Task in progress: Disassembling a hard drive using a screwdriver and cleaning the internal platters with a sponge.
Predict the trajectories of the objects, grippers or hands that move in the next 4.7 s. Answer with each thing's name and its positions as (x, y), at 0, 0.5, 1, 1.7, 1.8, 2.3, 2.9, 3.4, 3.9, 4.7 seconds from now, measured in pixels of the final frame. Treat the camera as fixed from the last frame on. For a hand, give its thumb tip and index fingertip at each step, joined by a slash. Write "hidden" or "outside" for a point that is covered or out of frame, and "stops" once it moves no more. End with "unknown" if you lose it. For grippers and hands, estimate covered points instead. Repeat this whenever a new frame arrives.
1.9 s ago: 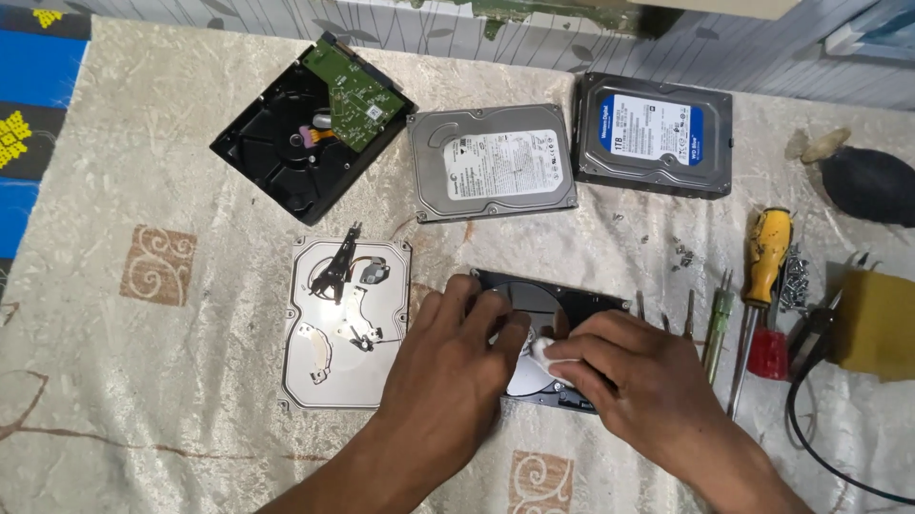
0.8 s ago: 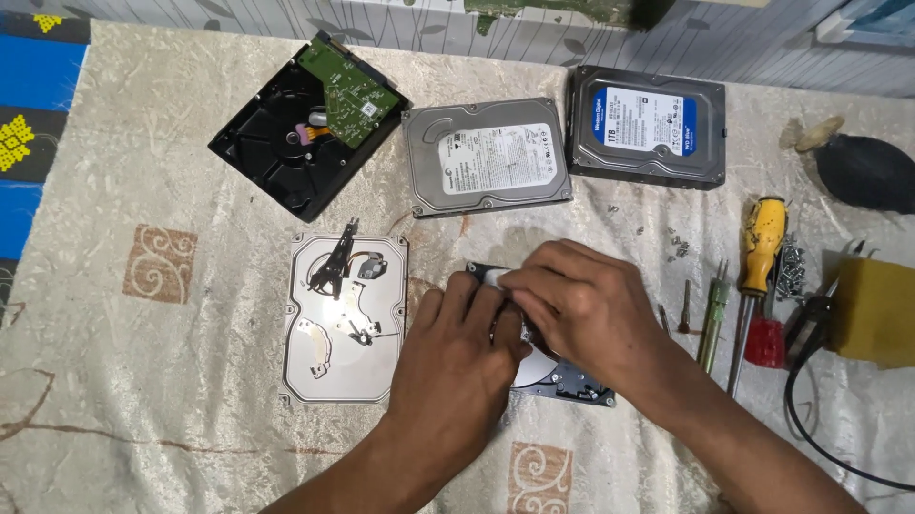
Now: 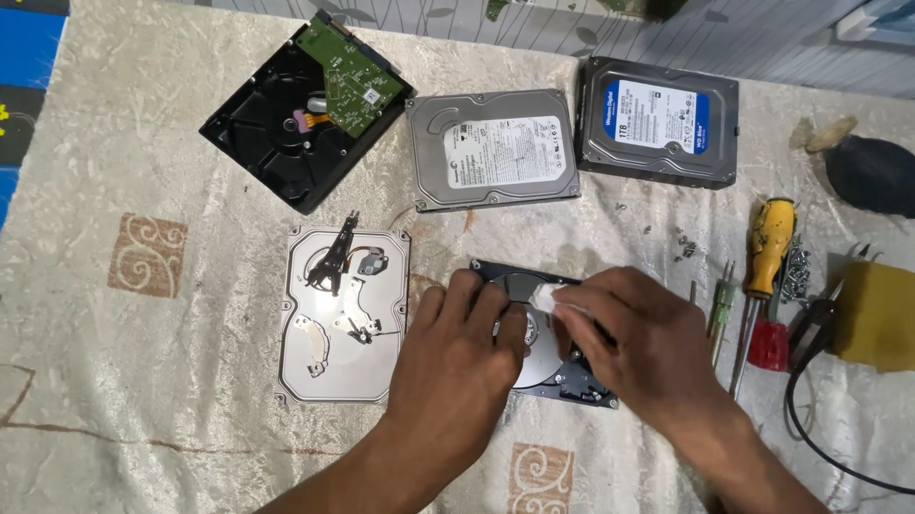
white cotton wad: (545, 297) (543, 359) (522, 288) (547, 330) (533, 303) (549, 351) (530, 289) (556, 324) (530, 298) (546, 300)
left hand: (507, 331)/(505, 319) (505, 336)/(505, 315) (509, 337)/(516, 304) (510, 337)/(509, 338) (513, 338)/(511, 332) (515, 342)/(521, 309) (507, 357)/(531, 315) (533, 343)/(508, 321) (510, 340)/(520, 305) (499, 358)/(535, 307)
right hand: (556, 318)/(557, 304) (547, 356)/(548, 349) (533, 297)/(532, 287) (557, 336)/(557, 332) (543, 310)/(539, 304) (559, 354)/(556, 348) (536, 302)/(537, 288) (565, 333)/(561, 323) (535, 313)/(533, 303) (557, 311)/(549, 299)

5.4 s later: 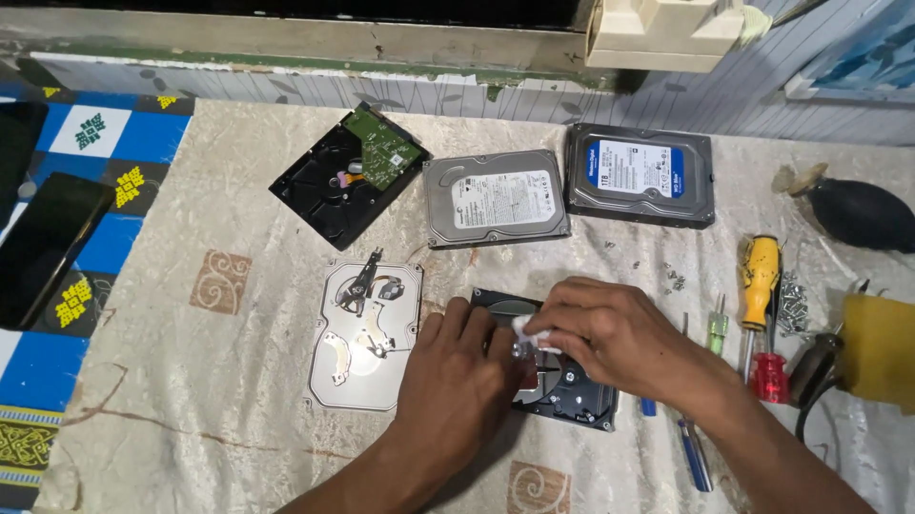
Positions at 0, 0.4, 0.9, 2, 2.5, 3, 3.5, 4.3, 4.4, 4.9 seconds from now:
white cotton wad: (526, 330) (517, 319) (523, 320) (544, 366) (539, 376) (533, 371) (547, 325) (547, 324) (548, 345) (536, 329)
left hand: (533, 367)/(504, 343) (498, 378)/(524, 339) (512, 377)/(526, 314) (516, 369)/(516, 328) (513, 374)/(515, 330) (508, 381)/(511, 328) (501, 385)/(529, 331) (498, 383)/(524, 337) (499, 381)/(524, 339) (523, 378)/(505, 336)
right hand: (542, 344)/(528, 327) (522, 323)/(506, 310) (529, 324)/(514, 312) (533, 373)/(545, 363) (533, 377)/(537, 361) (540, 380)/(542, 361) (556, 334)/(551, 317) (572, 359)/(543, 339) (571, 358)/(546, 343) (548, 354)/(537, 333)

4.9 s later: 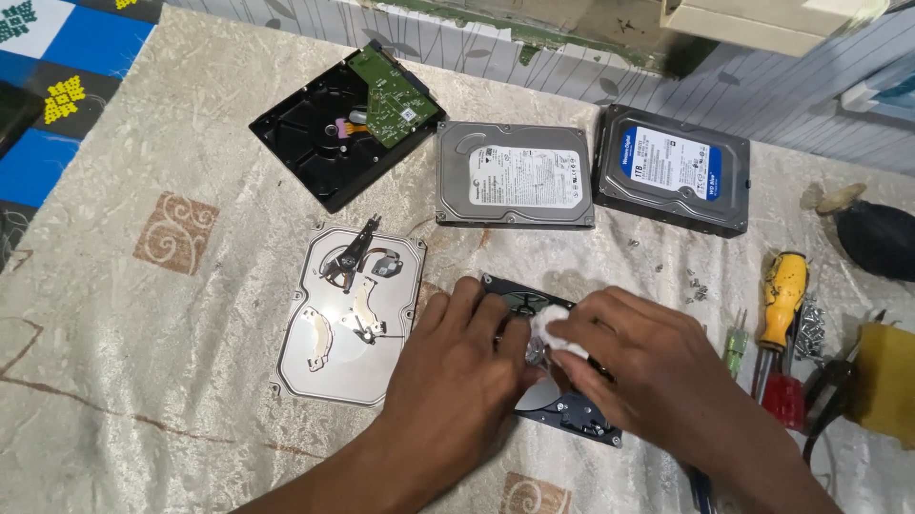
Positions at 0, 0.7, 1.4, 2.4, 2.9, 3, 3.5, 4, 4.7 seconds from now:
white cotton wad: (552, 327) (540, 308) (558, 368) (551, 327) (526, 304) (533, 307) (530, 380) (525, 394) (530, 397)
left hand: (534, 382)/(518, 333) (489, 378)/(541, 334) (523, 369)/(508, 336) (500, 373)/(531, 331) (503, 384)/(536, 337) (503, 375)/(536, 336) (503, 383)/(523, 350) (504, 371)/(519, 345) (490, 363)/(525, 344)
right hand: (562, 357)/(553, 332) (546, 324)/(539, 306) (559, 379)/(552, 371) (552, 335)/(547, 327) (535, 313)/(524, 295) (543, 326)/(533, 311) (540, 396)/(533, 387) stops

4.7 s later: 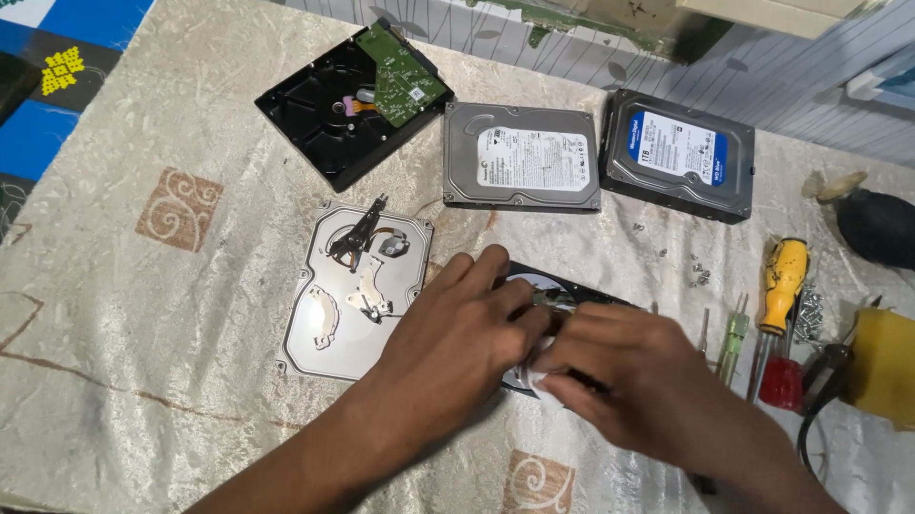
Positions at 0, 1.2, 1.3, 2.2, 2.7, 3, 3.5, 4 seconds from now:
white cotton wad: (539, 374) (753, 333) (764, 319) (753, 276) stops
yellow sponge: (884, 367) (884, 367) (884, 367) outside (712, 362) (665, 310) (684, 318) (597, 313)
left hand: (500, 340)/(536, 322) (529, 382)/(560, 322) (527, 387)/(564, 315) (547, 377)/(573, 320) (692, 467)/(691, 350) (612, 358)/(605, 343) (543, 346)/(566, 297) (538, 354)/(527, 316)
right hand: (548, 376)/(544, 367) (753, 337)/(771, 310) (761, 313)/(770, 290) (892, 377)/outside (711, 415)/(746, 367) (693, 413)/(776, 291) (658, 325)/(705, 326) (585, 314)/(580, 274)

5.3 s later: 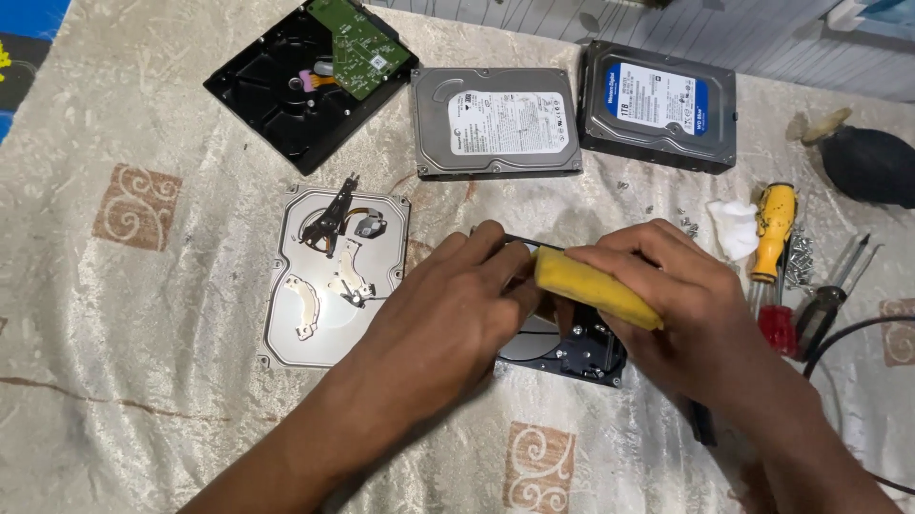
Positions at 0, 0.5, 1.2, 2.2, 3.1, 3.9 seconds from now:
yellow sponge: (596, 288) (581, 305) (580, 328) (574, 342) (569, 344) (553, 390)
left hand: (479, 317)/(531, 291) (491, 322)/(510, 320) (515, 314)/(499, 313) (535, 317)/(498, 314) (513, 308)/(501, 318) (550, 299)/(532, 288)
right hand: (587, 299)/(570, 252) (577, 321)/(558, 288) (581, 339)/(565, 314) (571, 361)/(562, 315) (578, 365)/(559, 318) (555, 401)/(551, 361)

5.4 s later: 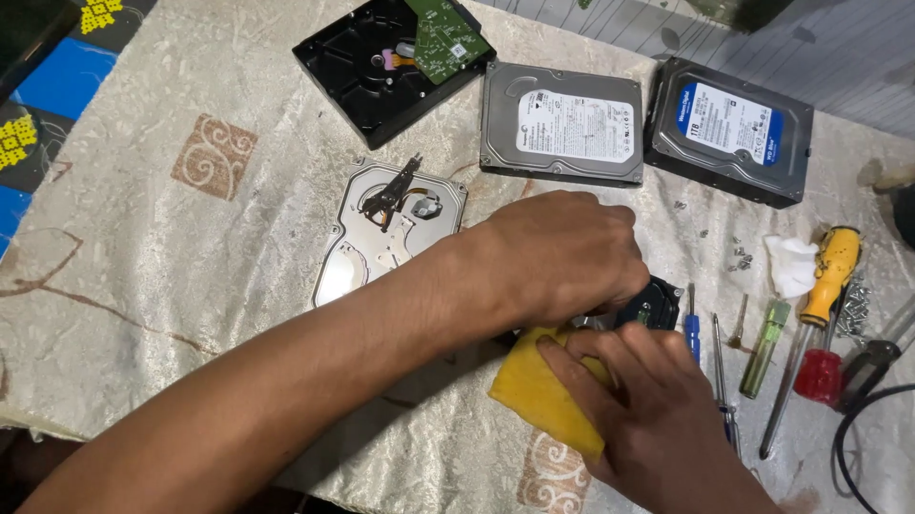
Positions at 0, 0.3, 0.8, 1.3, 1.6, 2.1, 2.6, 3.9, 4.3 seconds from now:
yellow sponge: (549, 391) (549, 393) (521, 403) (629, 392) (572, 385) (629, 337) (598, 425) (633, 352) (608, 467)
left hand: (603, 309)/(576, 305) (608, 313)/(590, 310) (595, 304)/(596, 287) (565, 292)/(557, 289) (566, 319)/(554, 307) (584, 303)/(596, 282) (565, 281)/(581, 284) (578, 309)/(568, 303) (597, 304)/(558, 306)
right hand: (552, 417)/(551, 345) (552, 416)/(549, 346) (532, 437)/(523, 355) (623, 407)/(616, 339) (597, 387)/(563, 333) (635, 363)/(631, 290) (586, 465)/(566, 375) (643, 377)/(629, 309) (603, 492)/(584, 450)

